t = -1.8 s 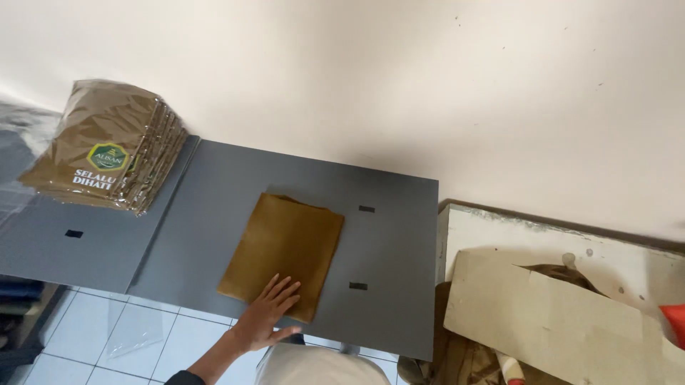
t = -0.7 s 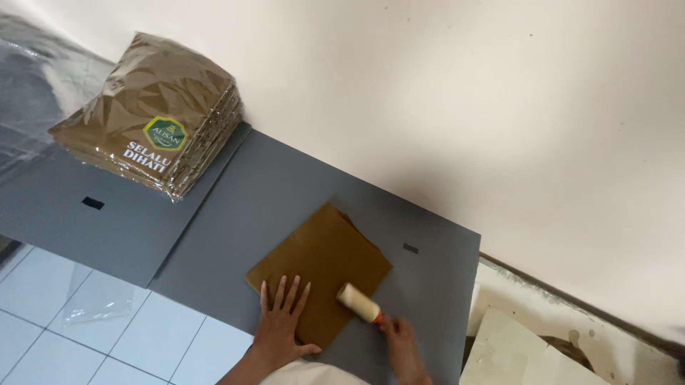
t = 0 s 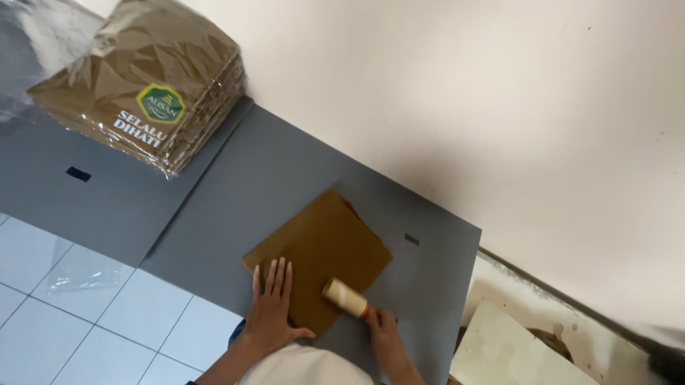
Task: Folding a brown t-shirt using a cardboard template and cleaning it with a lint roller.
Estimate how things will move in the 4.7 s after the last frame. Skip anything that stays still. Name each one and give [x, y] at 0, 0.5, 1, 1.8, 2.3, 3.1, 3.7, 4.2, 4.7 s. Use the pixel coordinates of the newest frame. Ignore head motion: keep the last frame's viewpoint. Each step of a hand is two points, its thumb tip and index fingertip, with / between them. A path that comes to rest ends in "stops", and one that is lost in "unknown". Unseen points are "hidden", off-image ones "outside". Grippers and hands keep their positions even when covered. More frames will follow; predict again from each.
folded brown t-shirt: [318, 259] [320, 266] [321, 269] [320, 269] [319, 263] [328, 267] [317, 287] [304, 281] [325, 271]
lint roller with red handle: [352, 302] [340, 299] [396, 237] [370, 237] [364, 209] [364, 207] [394, 257] [350, 312] [400, 271]
left hand: [316, 339]/[288, 269] [309, 332]/[276, 263] [306, 325]/[260, 260] [299, 321]/[268, 266] [288, 332]/[276, 273] [289, 316]/[275, 271] [266, 315]/[267, 282] [240, 284]/[253, 270] [312, 239]/[308, 217]
right hand: [372, 323]/[370, 309] [366, 322]/[362, 305] [404, 265]/[402, 256] [381, 266]/[378, 249] [379, 236]/[375, 223] [376, 240]/[373, 230] [394, 290]/[399, 275] [367, 337]/[370, 319] [385, 279]/[396, 286]

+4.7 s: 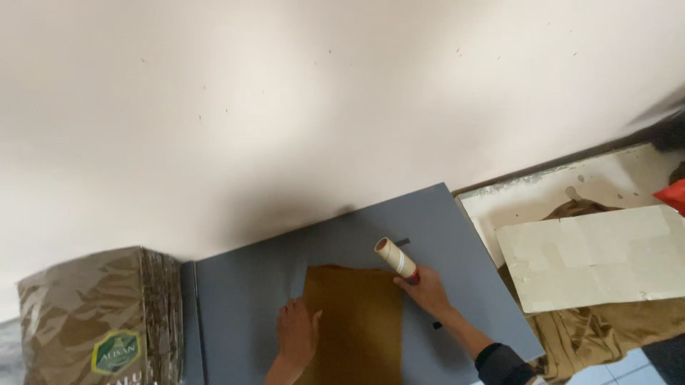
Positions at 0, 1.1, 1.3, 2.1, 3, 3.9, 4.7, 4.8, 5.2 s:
folded brown t-shirt: [353, 326] [415, 290] [422, 306] [364, 301] [372, 308] [367, 314] [368, 322] stops
lint roller with red handle: [400, 263] [508, 286] [438, 359] [442, 302] [472, 342] [451, 307] [439, 276] [403, 281] [402, 276]
left hand: [321, 316]/[302, 304] [350, 260]/[353, 255] [328, 269]/[337, 266] [323, 349]/[310, 348] [355, 384]/[350, 372] [365, 368]/[351, 327] [344, 321]/[309, 292] [346, 324]/[317, 294] [346, 322]/[318, 295]
right hand: [397, 281]/[411, 276] [468, 341]/[486, 324] outside [431, 327]/[444, 331] [471, 372]/[475, 374] [453, 339]/[457, 338] [435, 312]/[441, 309] [422, 315]/[427, 308] [421, 305]/[425, 301]

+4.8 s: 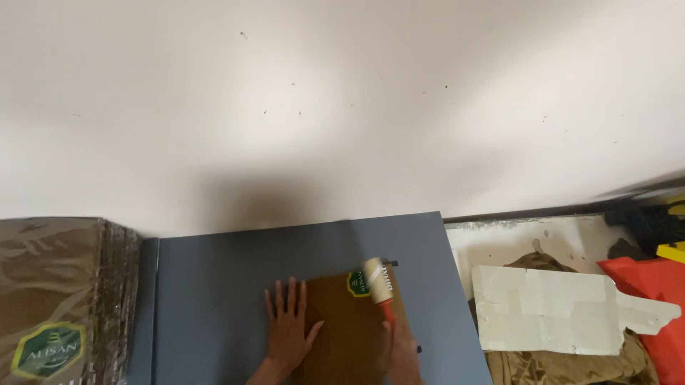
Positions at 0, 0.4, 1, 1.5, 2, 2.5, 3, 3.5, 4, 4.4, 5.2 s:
folded brown t-shirt: [351, 326] [348, 322] [348, 310] [344, 310] [347, 309] [343, 315] [344, 318] stops
lint roller with red handle: [380, 288] [379, 280] [304, 308] [318, 281] [299, 328] [353, 279] [348, 314] [385, 348] [415, 367] [386, 378] [382, 378]
left hand: [324, 322]/[302, 285] [324, 320]/[302, 286] [336, 362]/[332, 334] [309, 330]/[300, 319] [287, 275]/[276, 283] [285, 275]/[276, 282] [284, 279]/[280, 274] [298, 322]/[301, 298] [293, 358]/[302, 332] [293, 359]/[280, 346] [293, 365]/[282, 349]
right hand: [392, 325]/[397, 319] [394, 315]/[397, 311] [338, 326]/[343, 312] [353, 300]/[354, 287] [348, 325]/[349, 311] [373, 313]/[372, 303] [368, 340]/[365, 330] [374, 375]/[372, 369] outside/[393, 382] outside outside/[374, 373]

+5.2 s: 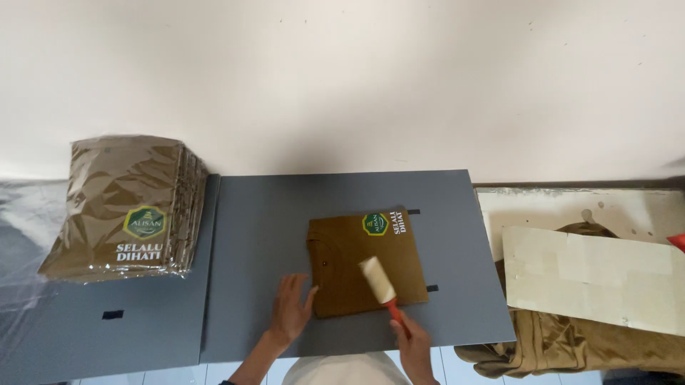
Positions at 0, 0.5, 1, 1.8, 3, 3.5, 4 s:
lint roller with red handle: [381, 287] [417, 303] [406, 304] [460, 166] [443, 158] stops
cardboard folding template: [594, 278] [594, 278] [594, 278] [594, 278] hidden [245, 321] [207, 332]
left hand: [316, 290]/[308, 277] [339, 329]/[333, 285] [332, 349]/[329, 301] [306, 320]/[297, 305] [291, 330]/[281, 311] unknown
right hand: [389, 327]/[391, 316] [433, 342]/[439, 333] [431, 336]/[437, 324] [467, 146]/[474, 149] unknown

